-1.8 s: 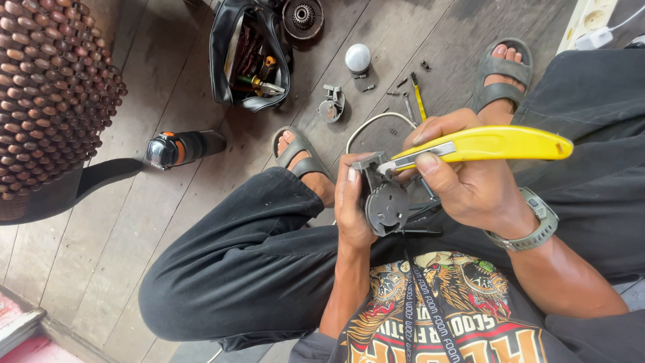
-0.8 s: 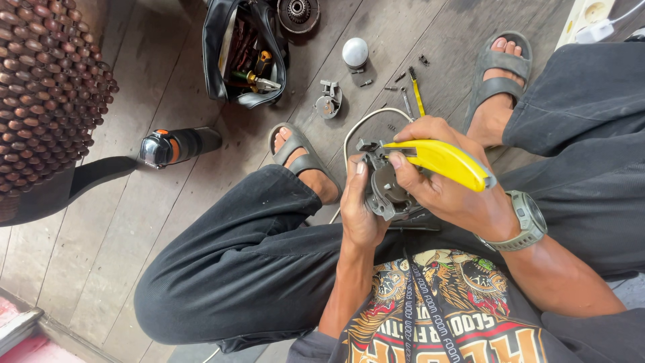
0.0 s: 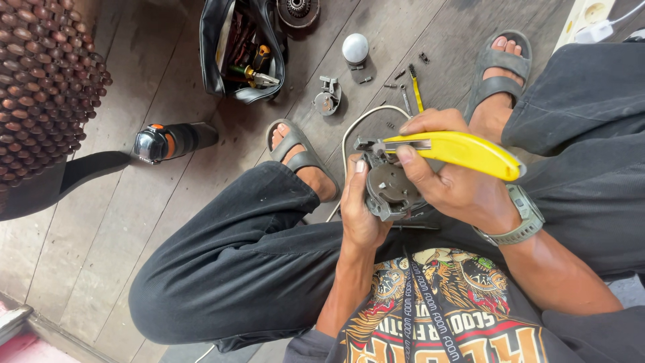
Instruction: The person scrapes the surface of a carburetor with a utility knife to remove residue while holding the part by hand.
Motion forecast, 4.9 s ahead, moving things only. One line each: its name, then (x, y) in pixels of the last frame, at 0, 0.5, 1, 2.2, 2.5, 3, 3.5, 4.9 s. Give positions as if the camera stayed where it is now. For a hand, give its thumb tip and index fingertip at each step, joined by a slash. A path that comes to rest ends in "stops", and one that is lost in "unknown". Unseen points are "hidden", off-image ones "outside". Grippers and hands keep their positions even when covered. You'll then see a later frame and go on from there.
large yellow utility knife: (453, 150) (446, 158) (457, 159) (433, 192) (444, 191) (479, 149) (454, 161) (439, 170)
left hand: (362, 163)/(382, 162) (360, 165)/(378, 163) (356, 171)/(360, 160) (359, 170)/(357, 157) (361, 172)/(358, 157) (355, 166)/(373, 162) stops
right hand: (404, 150)/(408, 129) (398, 154)/(404, 136) (405, 158)/(411, 136) (395, 184)/(390, 164) (402, 180)/(401, 162) (421, 149)/(430, 135) (402, 156)/(406, 136) (393, 160)/(402, 144)

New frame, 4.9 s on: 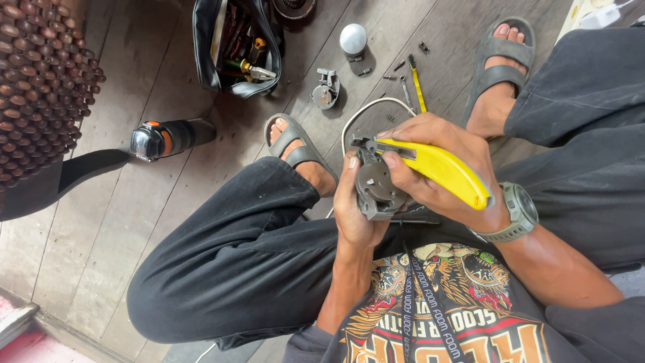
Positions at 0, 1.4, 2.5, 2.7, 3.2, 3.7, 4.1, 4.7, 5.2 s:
large yellow utility knife: (436, 166) (438, 163) (438, 166) (435, 169) (425, 180) (428, 175) (471, 158) (450, 148) (448, 142)
left hand: (352, 158)/(371, 163) (348, 160)/(363, 172) (342, 157)/(368, 150) (344, 159)/(372, 146) (346, 159)/(371, 147) (344, 159)/(369, 148) (338, 159)/(366, 152) (335, 163)/(366, 150) (340, 166)/(363, 149)
right hand: (389, 156)/(398, 140) (388, 150)/(413, 146) (392, 152)/(392, 134) (390, 157)/(386, 140) (392, 165)/(381, 142) (389, 162)/(380, 142) (424, 137)/(434, 114) (402, 154)/(405, 132) (400, 151)/(400, 130)

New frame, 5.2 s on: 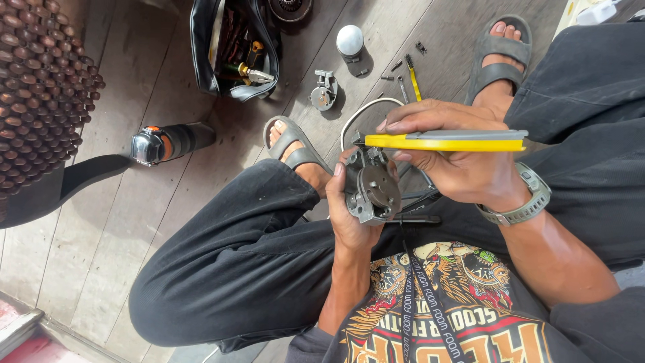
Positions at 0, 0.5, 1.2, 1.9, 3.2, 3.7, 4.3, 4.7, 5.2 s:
grey metal carburetor part: (372, 183) (374, 184) (373, 183) (371, 181) (362, 177) (358, 185) stops
large yellow utility knife: (443, 141) (450, 134) (454, 130) (435, 167) (468, 141) (462, 113) (456, 114) (457, 107) (472, 132)
left hand: (338, 167)/(361, 150) (340, 168)/(368, 151) (341, 170)/(362, 152) (340, 167)/(366, 151) (334, 166)/(365, 160) (334, 166)/(369, 151) (336, 166)/(372, 156) (335, 166)/(373, 150) (330, 165)/(371, 144)
right hand: (396, 152)/(396, 130) (402, 146)/(397, 128) (403, 143)/(400, 128) (391, 165)/(389, 146) (415, 123)/(429, 109) (420, 121)/(420, 101) (414, 123)/(415, 103) (414, 120)/(414, 100) (420, 137)/(423, 117)

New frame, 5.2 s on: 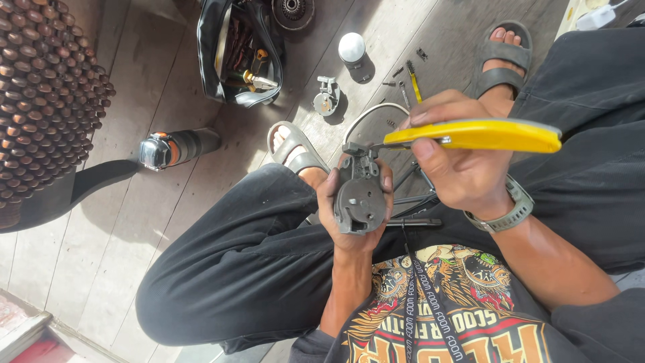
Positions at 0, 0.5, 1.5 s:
grey metal carburetor part: (360, 192) (362, 201) (343, 159)
large yellow utility knife: (469, 135) (481, 169) (428, 72)
left hand: (332, 168)/(372, 147) (334, 175)/(375, 149) (304, 166)/(329, 135)
right hand: (418, 140)/(422, 121) (424, 169)/(433, 142) (429, 84)/(439, 71)

